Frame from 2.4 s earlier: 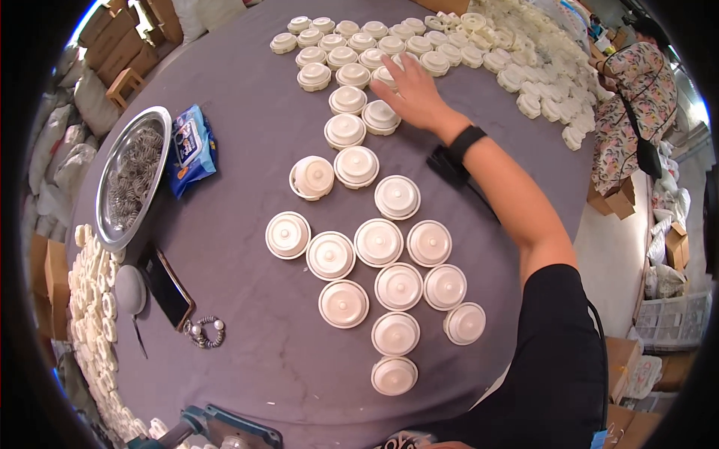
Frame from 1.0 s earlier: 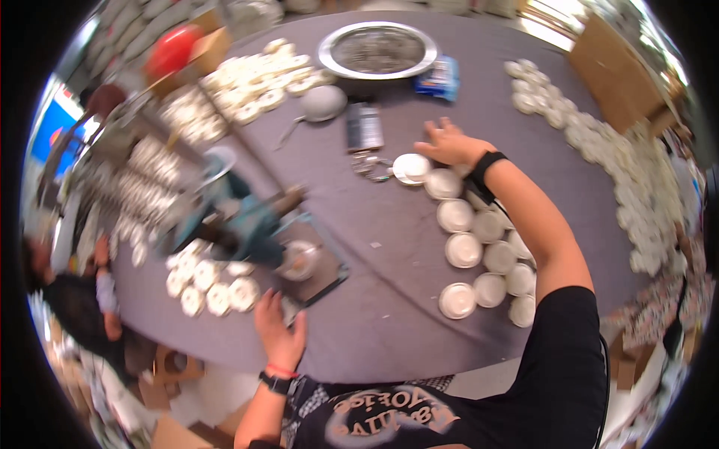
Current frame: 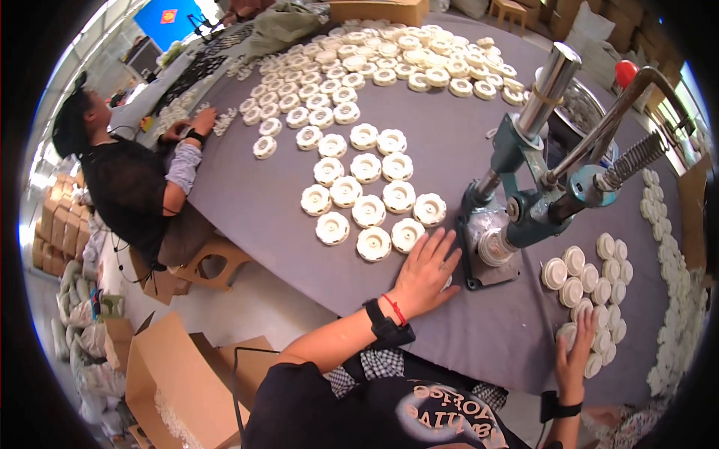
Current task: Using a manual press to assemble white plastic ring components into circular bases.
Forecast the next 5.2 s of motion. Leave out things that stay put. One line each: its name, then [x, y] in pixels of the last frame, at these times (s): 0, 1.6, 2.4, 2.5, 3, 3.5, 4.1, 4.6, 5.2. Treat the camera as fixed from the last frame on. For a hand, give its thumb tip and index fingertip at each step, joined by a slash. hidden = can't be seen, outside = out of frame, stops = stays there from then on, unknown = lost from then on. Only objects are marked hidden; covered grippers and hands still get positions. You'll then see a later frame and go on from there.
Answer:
left hand: [455, 284]/[458, 249] [510, 257]/[507, 232] [440, 305]/[440, 258] [406, 323]/[416, 278] [377, 340]/[403, 304] stops
right hand: [564, 338]/[581, 312] [568, 343]/[586, 334] [568, 345]/[584, 336] stops

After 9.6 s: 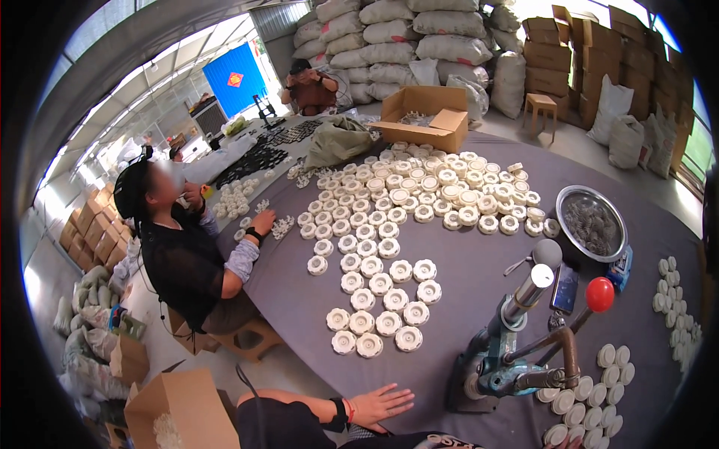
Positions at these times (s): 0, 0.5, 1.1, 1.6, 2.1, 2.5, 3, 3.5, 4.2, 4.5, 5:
left hand: [385, 433]/[412, 403] [394, 302]/[393, 276] [361, 174]/[348, 143] [360, 177]/[346, 148] [368, 181]/[354, 149] [393, 194]/[379, 163] [406, 422]/[414, 403] stops

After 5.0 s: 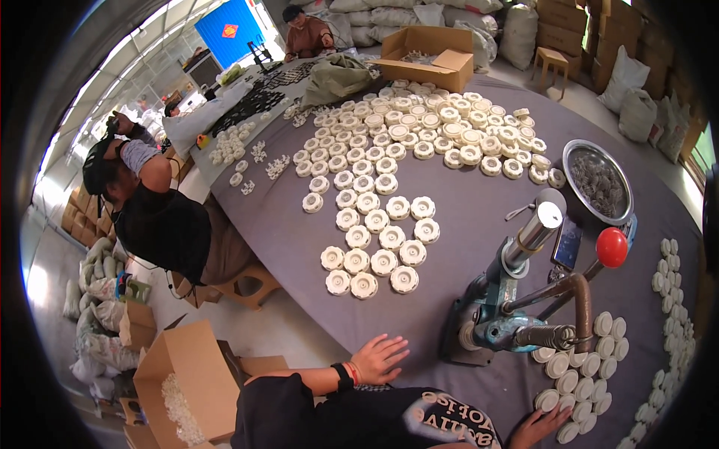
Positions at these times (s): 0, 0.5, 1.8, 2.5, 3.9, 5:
white round plastic base: [547, 401] [547, 401] [546, 397] [498, 380] [471, 324] [470, 323]
press lever with red ball knob: [611, 247] [611, 247] [611, 247] [611, 247] [611, 247] [518, 418]
left hand: [399, 369]/[407, 351] [399, 371]/[407, 353] [469, 363]/[485, 321] [452, 380]/[468, 350] [481, 336]/[483, 304] [482, 333]/[476, 290]
right hand: [541, 409]/[561, 404] [540, 410]/[560, 405] [533, 403]/[552, 387] [504, 379]/[507, 367] [552, 318]/[555, 304] [500, 418]/[519, 396]

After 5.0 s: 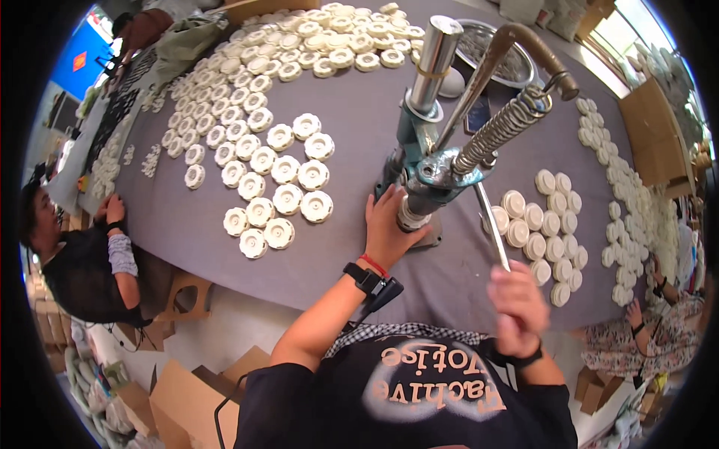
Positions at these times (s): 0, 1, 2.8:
white round plastic base: [411, 220] [336, 198] [336, 198]
white round plastic base: [494, 221] [474, 247] [399, 222]
press lever with red ball knob: [517, 301] [493, 38] [569, 302]
left hand: [429, 227]/[402, 184] [403, 261]/[392, 225] [412, 239]/[407, 192]
right hand: [499, 309]/[509, 278] [468, 260]/[468, 235] [543, 270]/[525, 189]

